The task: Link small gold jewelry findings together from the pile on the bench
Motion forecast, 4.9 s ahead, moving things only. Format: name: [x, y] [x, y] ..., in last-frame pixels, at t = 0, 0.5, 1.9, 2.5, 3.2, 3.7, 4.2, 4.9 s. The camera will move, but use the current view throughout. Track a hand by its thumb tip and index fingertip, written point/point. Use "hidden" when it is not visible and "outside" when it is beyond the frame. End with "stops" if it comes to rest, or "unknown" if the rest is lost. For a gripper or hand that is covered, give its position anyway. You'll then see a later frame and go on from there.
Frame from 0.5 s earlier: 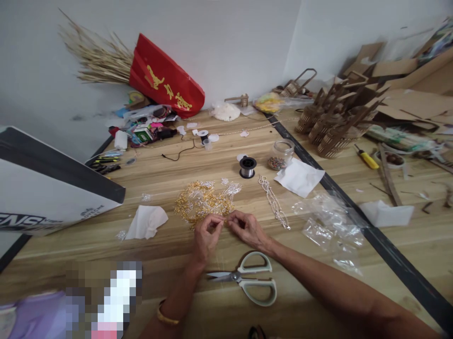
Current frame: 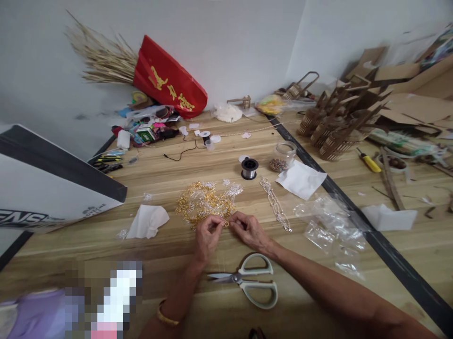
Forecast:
right hand: [232, 224]/[231, 228] [231, 226]/[232, 230] [231, 225]/[229, 226] [231, 225]/[231, 228] [232, 226]/[231, 228] [232, 225]/[231, 227] [232, 227]/[233, 233] [235, 219]/[232, 211]

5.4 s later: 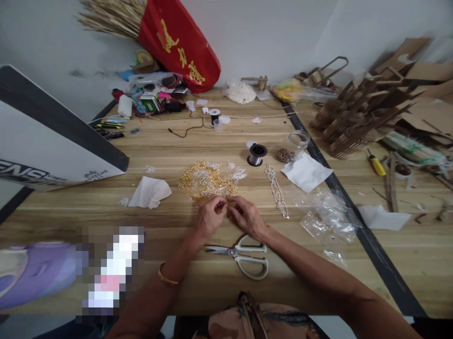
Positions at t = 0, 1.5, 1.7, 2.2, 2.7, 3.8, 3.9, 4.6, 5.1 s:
right hand: [231, 208]/[226, 202] [234, 204]/[231, 208] [239, 200]/[234, 197] [231, 208]/[229, 203] [233, 205]/[230, 205] [236, 202]/[234, 205] [236, 201]/[234, 205] [238, 201]/[236, 196] [232, 207]/[232, 207]

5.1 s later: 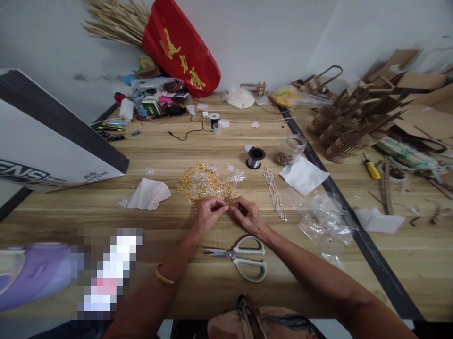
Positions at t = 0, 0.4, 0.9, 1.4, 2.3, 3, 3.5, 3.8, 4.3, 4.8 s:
white-handled scissors: [238, 256] [238, 256] [238, 256] [238, 256] [238, 256] [238, 256] [238, 256] [237, 256] [256, 239] [241, 220]
small gold jewelry piece on thin wire: [229, 206] [228, 205] [229, 202] [231, 204] [230, 207] [229, 207] [226, 207] [225, 205] [220, 201] [218, 198]
left hand: [229, 208]/[226, 209] [229, 208]/[227, 208] [228, 207]/[228, 201] [232, 210]/[231, 204] [231, 209]/[228, 209] [230, 211]/[229, 212] [230, 208]/[227, 209] [228, 207]/[226, 206] [222, 202]/[220, 200] [220, 200]/[217, 198]
right hand: [231, 209]/[231, 209] [230, 209]/[229, 210] [234, 204]/[233, 208] [234, 205]/[232, 208] [233, 205]/[232, 209] [230, 207]/[231, 211] [251, 238]/[244, 234] [251, 269]/[230, 252] [265, 258]/[247, 228] [237, 236]/[236, 213]

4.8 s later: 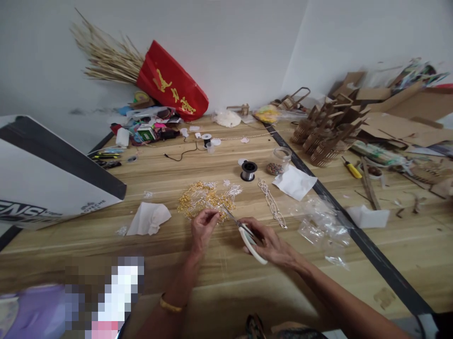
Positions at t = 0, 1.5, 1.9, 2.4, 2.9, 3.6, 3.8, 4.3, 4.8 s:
white-handled scissors: [244, 233] [242, 228] [244, 228] [243, 228] [243, 228] [254, 254] [257, 248] [252, 229] [239, 213]
small gold jewelry piece on thin wire: [219, 214] [224, 217] [222, 217] [223, 218] [223, 218] [220, 213] [221, 214] [222, 216] [228, 220]
left hand: [221, 215]/[218, 214] [227, 219]/[224, 217] [224, 218]/[222, 215] [228, 221]/[226, 218] [229, 221]/[227, 218] [219, 214]/[218, 213] [220, 216]/[218, 214] [222, 218]/[219, 216] [229, 221]/[225, 221]
right hand: [242, 249]/[238, 227] [243, 235]/[237, 222] [246, 240]/[240, 222] [244, 238]/[237, 222] [244, 237]/[237, 223] [259, 260]/[245, 250] [259, 257]/[250, 248] [250, 236]/[246, 225] [238, 221]/[235, 209]

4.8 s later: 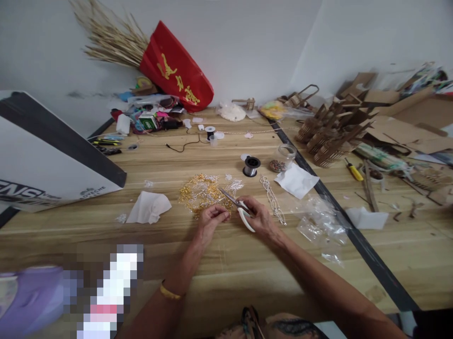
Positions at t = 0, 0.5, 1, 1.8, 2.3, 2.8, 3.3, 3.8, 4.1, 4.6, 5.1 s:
white-handled scissors: [240, 207] [244, 206] [243, 207] [242, 207] [247, 206] [245, 217] [241, 217] [240, 217] [239, 216] [239, 216] [243, 235]
small gold jewelry piece on thin wire: [230, 213] [233, 215] [233, 214] [232, 214] [220, 206] [217, 204] [221, 208] [222, 210] [222, 210] [222, 209] [212, 201]
left hand: [231, 214]/[226, 213] [234, 217]/[230, 215] [233, 216]/[230, 214] [234, 218]/[232, 217] [222, 207]/[220, 207] [217, 204]/[215, 204] [224, 209]/[223, 208] [226, 211]/[225, 210] [226, 211]/[225, 210] [225, 211]/[225, 211] [215, 202]/[213, 200]
right hand: [239, 214]/[237, 203] [240, 211]/[241, 200] [239, 213]/[238, 203] [239, 213]/[239, 203] [243, 216]/[245, 201] [241, 229]/[243, 220] [237, 229]/[239, 218] [236, 228]/[238, 217] [236, 228]/[237, 217] [236, 226]/[237, 218] [244, 241]/[241, 234]

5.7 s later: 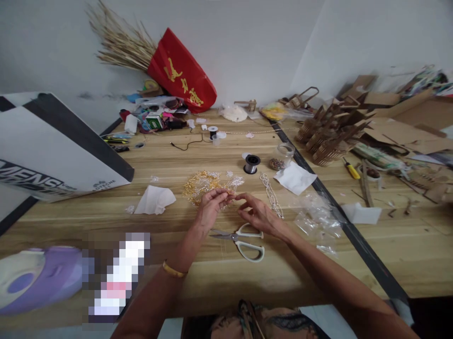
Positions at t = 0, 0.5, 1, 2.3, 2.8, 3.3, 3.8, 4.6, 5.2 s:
white-handled scissors: [240, 239] [240, 239] [240, 239] [240, 239] [240, 239] [240, 239] [248, 254] stops
small gold jewelry piece on thin wire: [231, 196] [232, 199] [231, 201] [232, 200] [230, 210] [228, 212] [226, 212] [231, 210] [232, 210]
left hand: [230, 196]/[229, 193] [232, 201]/[232, 199] [229, 204]/[229, 203] [228, 205]/[227, 205] [226, 214]/[227, 218] [224, 218]/[225, 218] [221, 218]/[223, 217] [222, 214]/[223, 219] [222, 214]/[226, 214]
right hand: [240, 212]/[235, 201] [232, 200]/[231, 199] [236, 202]/[233, 201] [241, 198]/[238, 198] [240, 213]/[240, 214] [241, 237]/[240, 231] [254, 255]/[246, 249] [242, 214]/[242, 215] [243, 211]/[242, 211]

